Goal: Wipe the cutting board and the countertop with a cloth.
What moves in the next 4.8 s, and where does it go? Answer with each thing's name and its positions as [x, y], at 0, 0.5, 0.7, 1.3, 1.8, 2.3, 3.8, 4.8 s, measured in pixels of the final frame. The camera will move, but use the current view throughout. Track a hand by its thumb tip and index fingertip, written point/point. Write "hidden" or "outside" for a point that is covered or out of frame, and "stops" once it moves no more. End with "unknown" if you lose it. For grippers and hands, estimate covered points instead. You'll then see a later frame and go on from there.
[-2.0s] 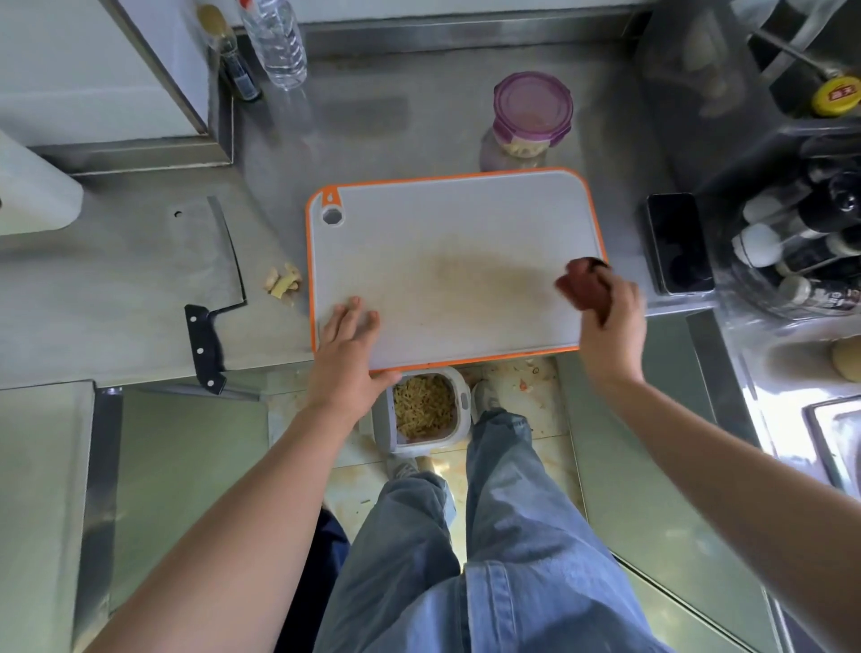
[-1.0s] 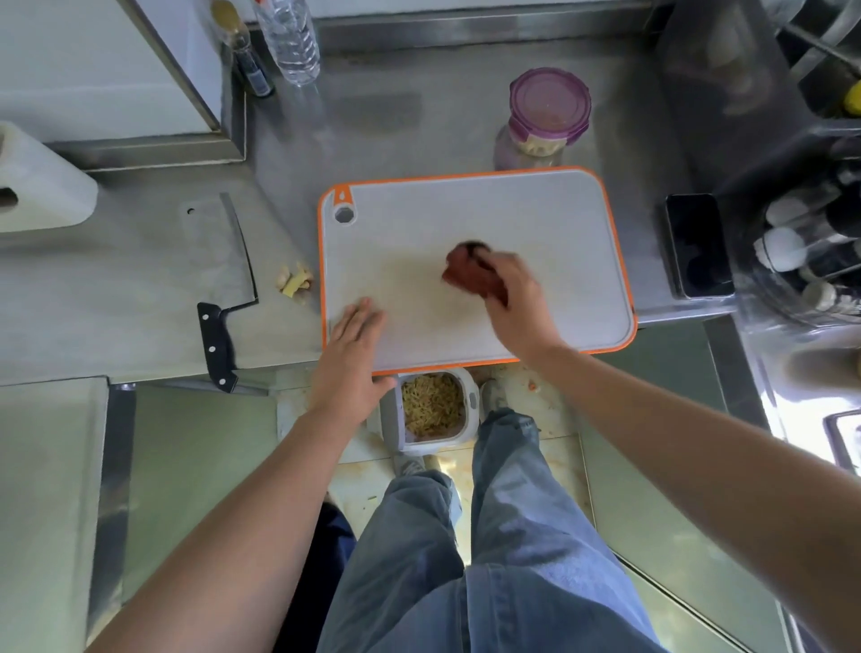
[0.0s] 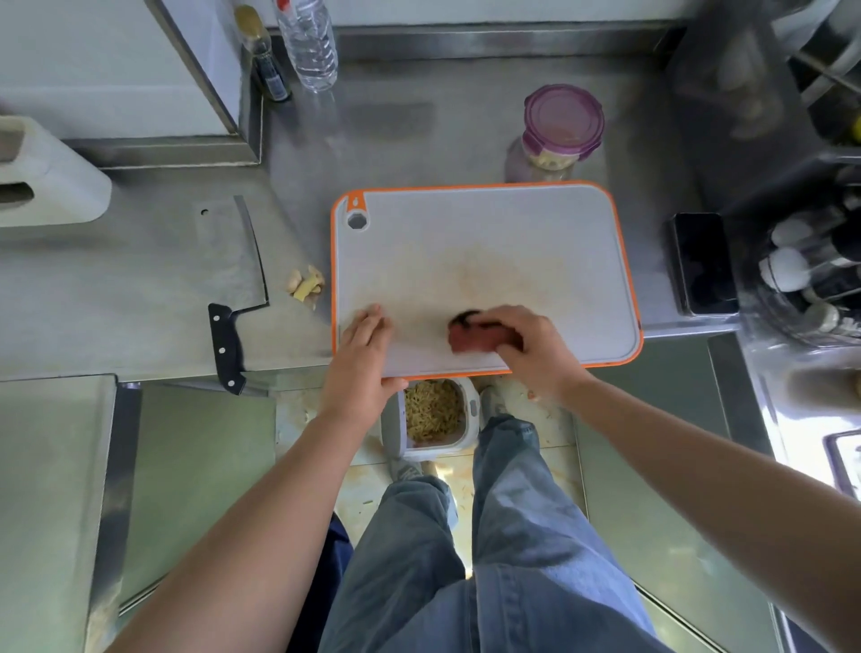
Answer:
red cloth with black trim: [479, 334] [456, 375] [478, 299] [456, 268] [459, 304] [541, 286] [499, 384] [589, 350]
white cutting board with orange rim: [484, 280] [484, 280] [484, 280] [484, 280] [484, 280] [484, 280] [484, 280] [505, 245]
left hand: [404, 375]/[387, 315] [406, 373]/[384, 313] [405, 375]/[388, 315] [396, 377]/[381, 321] [394, 381]/[381, 327] [405, 375]/[383, 324] [384, 363]/[381, 324] [384, 349]/[367, 305]
right hand: [508, 350]/[470, 321] [487, 384]/[448, 363] [506, 327]/[483, 284] [480, 286]/[455, 255] [488, 320]/[451, 290] [554, 310]/[546, 273] [528, 384]/[498, 375] [607, 293]/[611, 316]

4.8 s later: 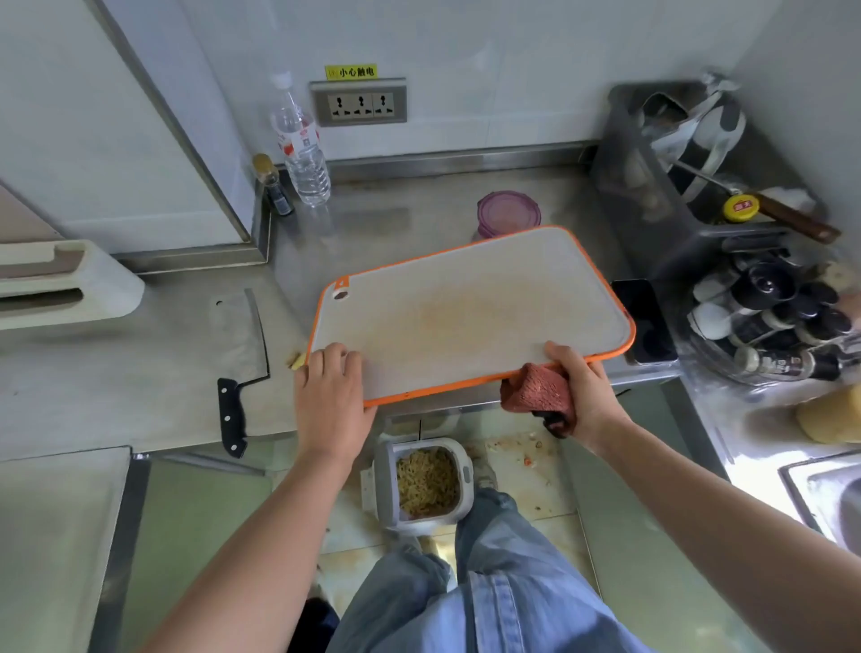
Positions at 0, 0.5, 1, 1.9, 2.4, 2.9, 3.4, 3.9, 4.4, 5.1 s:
red cloth with black trim: [538, 394] [478, 280] [371, 198] [386, 272] [376, 280] [433, 292] [452, 248] [436, 251] [400, 261] [340, 348]
white cutting board with orange rim: [464, 314] [455, 197] [332, 92] [148, 106] [148, 111] [157, 124] [188, 158] stops
pile of yellow ginger scraps: [297, 359] [297, 359] [297, 359] [297, 359] [297, 359] [297, 359] [310, 348] [348, 352] [348, 352] [363, 368]
left hand: [368, 407]/[352, 369] [393, 311]/[373, 299] [310, 255]/[309, 250] [227, 257]/[226, 281] [252, 284]/[244, 297] [269, 308]/[248, 324] [300, 344]/[289, 355] [318, 351]/[317, 346] [303, 380]/[301, 356] [300, 387]/[296, 363]
right hand: [545, 345]/[554, 364] [495, 223]/[496, 250] [348, 150]/[361, 158] [380, 234]/[389, 242] [375, 248]/[382, 250] [437, 277]/[438, 267] [451, 261]/[469, 239] [442, 270]/[449, 240] [414, 276]/[412, 246] [373, 335]/[336, 335]

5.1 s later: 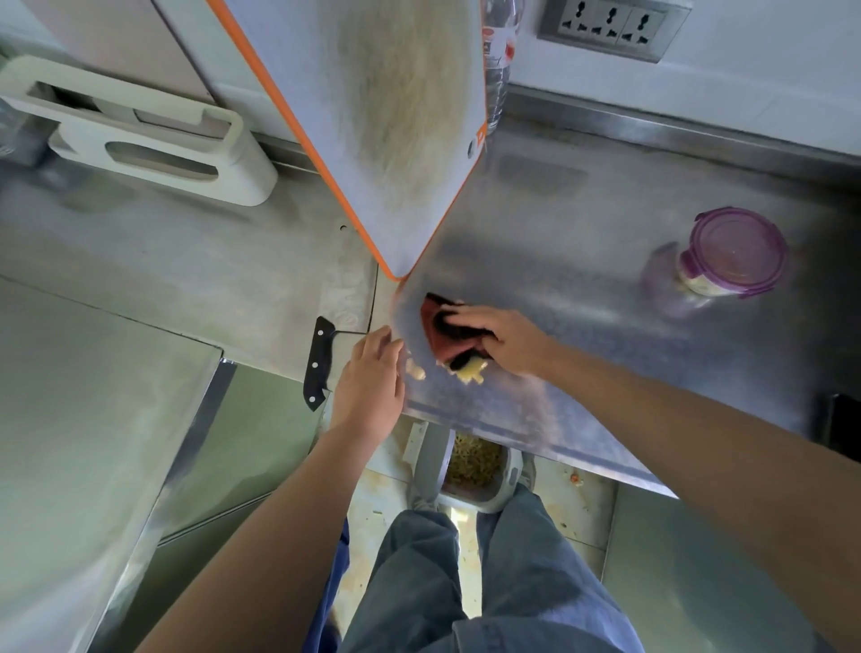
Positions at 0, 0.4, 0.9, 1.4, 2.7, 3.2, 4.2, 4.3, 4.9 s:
red cloth with black trim: [451, 333] [474, 302] [504, 308] [439, 317] [532, 371] [565, 328] [533, 368] [515, 380] [542, 436]
left hand: [396, 364]/[399, 333] [378, 382]/[381, 361] [422, 391]/[423, 367] [390, 388]/[392, 357] [410, 412]/[410, 366] [407, 398]/[408, 371] [400, 411]/[408, 367] [403, 411]/[409, 368] [442, 415]/[453, 376]
right hand: [492, 334]/[451, 316] [507, 321]/[477, 288] [537, 327]/[513, 289] [466, 326]/[436, 304] [576, 392]/[535, 359] [599, 346]/[581, 304] [581, 384]/[535, 348] [554, 405]/[513, 377] [576, 474]/[542, 437]

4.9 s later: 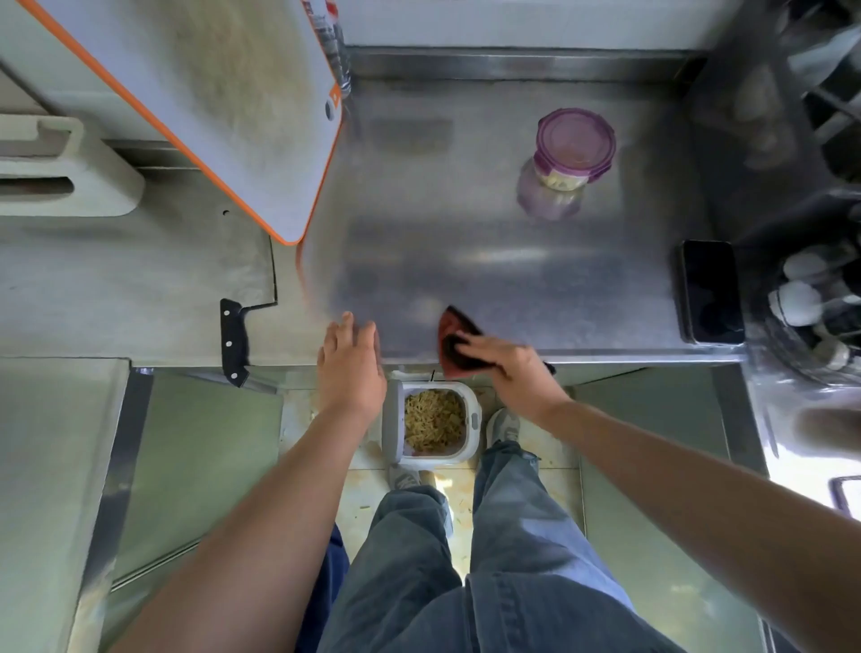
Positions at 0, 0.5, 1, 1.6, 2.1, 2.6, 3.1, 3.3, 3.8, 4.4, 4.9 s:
red cloth with black trim: [459, 343] [498, 330] [588, 321] [601, 266] [443, 300] [524, 333] [478, 347] [494, 370] [480, 406] [521, 387] [516, 405]
left hand: [366, 354]/[367, 317] [379, 360]/[378, 319] [401, 350]/[399, 321] [390, 326]/[390, 308] [376, 328]/[379, 306] [380, 350]/[385, 325] [422, 334]/[423, 342] [460, 363]/[453, 375] [443, 391]/[452, 379] [398, 397]/[396, 413] [456, 371]/[513, 389]
right hand: [496, 366]/[459, 344] [526, 357]/[499, 322] [612, 356]/[605, 311] [615, 292]/[632, 252] [481, 298]/[440, 280] [571, 335]/[538, 295] [512, 345]/[492, 328] [502, 340]/[494, 345] [518, 393]/[512, 380] [600, 347]/[593, 335] [543, 402]/[528, 377]

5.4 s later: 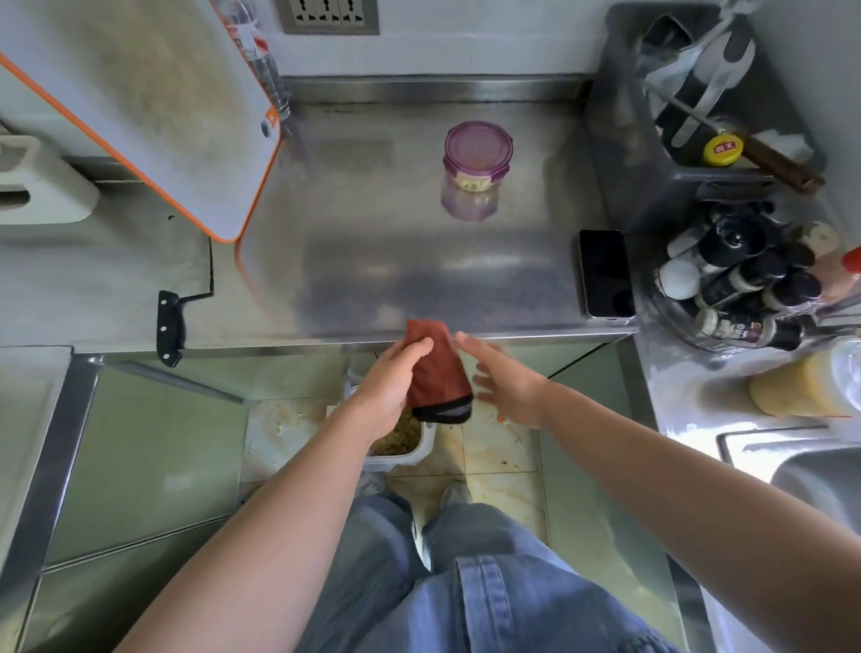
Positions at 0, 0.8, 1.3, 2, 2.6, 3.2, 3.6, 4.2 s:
red cloth with black trim: [437, 370] [464, 336] [471, 286] [392, 319] [395, 348] [360, 323] [366, 376] [443, 334]
left hand: [434, 340]/[439, 339] [457, 295]/[459, 309] [358, 322]/[353, 293] [335, 324]/[347, 295] [324, 354]/[324, 319] [277, 366]/[282, 332] [268, 359]/[274, 328] [332, 340]/[334, 318]
right hand: [448, 339]/[458, 349] [458, 323]/[469, 312] [489, 315]/[479, 275] [420, 327]/[392, 308] [411, 358]/[384, 341] [367, 350]/[362, 306] [386, 388]/[359, 372] [460, 336]/[442, 313]

